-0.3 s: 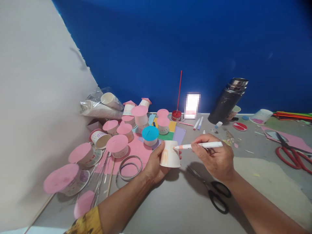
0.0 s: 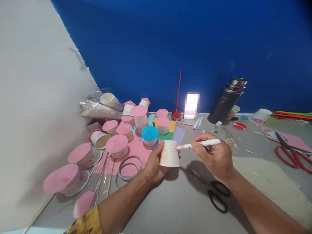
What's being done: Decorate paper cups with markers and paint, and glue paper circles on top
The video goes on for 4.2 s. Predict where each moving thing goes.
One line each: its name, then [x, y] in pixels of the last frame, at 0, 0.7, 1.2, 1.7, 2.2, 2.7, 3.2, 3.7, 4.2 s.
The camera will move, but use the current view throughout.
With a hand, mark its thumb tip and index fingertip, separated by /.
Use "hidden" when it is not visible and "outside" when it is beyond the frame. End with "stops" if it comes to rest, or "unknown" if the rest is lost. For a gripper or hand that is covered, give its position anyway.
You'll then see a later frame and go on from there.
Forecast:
white paper cup with drawings: [170, 154] [170, 154] [178, 148] [175, 147] stops
white marker with peach band: [198, 144] [200, 144] [204, 135] [199, 143] [197, 144] [198, 142] [200, 142] [198, 147] [203, 141]
left hand: [163, 141]/[176, 146] [164, 140]/[175, 146] [175, 154]/[178, 140] [182, 157]/[179, 143] stops
right hand: [193, 142]/[194, 147] [195, 141]/[195, 145] [199, 132]/[199, 134] [192, 142]/[191, 144] [191, 142]/[190, 145] [193, 140]/[193, 144] [196, 139]/[196, 143] [192, 144]/[192, 148] [198, 138]/[198, 143]

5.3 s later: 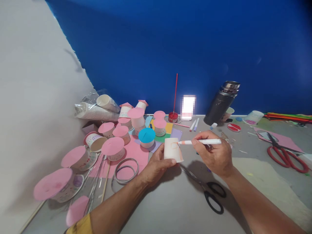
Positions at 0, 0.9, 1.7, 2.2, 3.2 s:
white paper cup with drawings: [173, 150] [173, 149] [174, 146] [171, 143] [167, 147]
white marker with peach band: [199, 142] [199, 143] [206, 135] [204, 131] [191, 150]
white marker with teal cap: hidden hidden [201, 147] [201, 147] [199, 139]
left hand: [178, 162]/[178, 145] [179, 161]/[177, 145] [173, 154]/[175, 143] [166, 146]/[172, 144] [166, 145]/[168, 143]
right hand: [194, 139]/[195, 144] [194, 140]/[195, 145] [200, 133]/[199, 135] [199, 129]/[198, 131] [195, 151]/[189, 149]

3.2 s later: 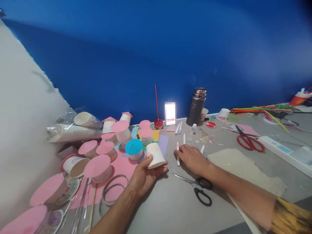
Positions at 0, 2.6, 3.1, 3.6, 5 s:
white marker with teal cap: [184, 141] hidden [220, 110] [187, 152] [188, 158]

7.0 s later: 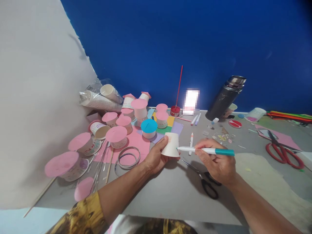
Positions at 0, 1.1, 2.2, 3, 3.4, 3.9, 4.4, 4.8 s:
white marker with teal cap: [206, 150] [206, 149] [207, 151] [210, 151] [205, 154] [204, 158] [205, 158] [207, 152]
left hand: [167, 136]/[174, 139] [172, 139]/[175, 138] [172, 141]/[177, 142] [168, 136]/[175, 139] [170, 139]/[175, 140] [167, 138]/[176, 141] stops
right hand: [196, 150]/[194, 153] [197, 148]/[195, 149] [198, 147]/[196, 152] [201, 149]/[199, 151] [196, 154]/[195, 155] [196, 155]/[195, 158] [195, 157]/[193, 159] [199, 149]/[195, 151]

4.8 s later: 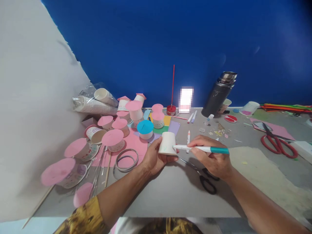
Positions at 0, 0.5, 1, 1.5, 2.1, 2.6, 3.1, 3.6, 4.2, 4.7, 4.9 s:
white paper cup with drawings: [168, 144] [169, 146] [169, 147] [170, 147] [170, 145] [170, 148] [169, 147] [169, 146] [170, 141] [176, 149] [178, 147]
white marker with teal cap: [201, 149] [196, 153] [200, 151] [204, 146] [206, 143] [198, 151] [205, 144] [202, 146] [211, 127] [192, 136] [192, 137]
left hand: [164, 137]/[174, 139] [167, 138]/[172, 140] [166, 138]/[175, 142] [166, 139]/[176, 142] [164, 137]/[176, 141] [165, 138]/[176, 142] [163, 137]/[175, 142] [163, 135]/[175, 140] [161, 134]/[174, 137] [179, 147]/[181, 140] [173, 139]/[183, 142]
right hand: [194, 146]/[190, 148] [188, 150]/[186, 153] [191, 145]/[194, 154] [195, 143]/[194, 150] [198, 138]/[195, 144] [191, 144]/[190, 150] [196, 140]/[193, 146] [192, 144]/[190, 149] [212, 121]/[204, 126] [183, 139]/[182, 132] [181, 141]/[181, 133]

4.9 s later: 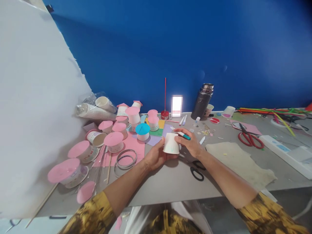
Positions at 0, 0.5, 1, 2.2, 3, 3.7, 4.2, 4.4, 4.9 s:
white paper cup with drawings: [171, 144] [164, 139] stops
white marker with teal cap: [182, 134] [194, 143] [187, 143] [195, 114] [183, 132] [182, 136] [181, 135] [183, 134] [191, 121]
left hand: [167, 137]/[175, 139] [161, 135]/[168, 137] [160, 136]/[170, 138] [160, 135]/[168, 137] [160, 134]/[166, 135] [162, 135]/[165, 136] [164, 135]/[165, 136] [163, 135]/[165, 136] [160, 133]/[164, 135]
right hand: [173, 138]/[173, 132] [190, 141]/[186, 141] [182, 143]/[180, 145] [196, 107]/[193, 115] [176, 133]/[177, 136] [175, 135]/[176, 139] [175, 135]/[176, 138] [176, 134]/[176, 137] [185, 120]/[185, 120]

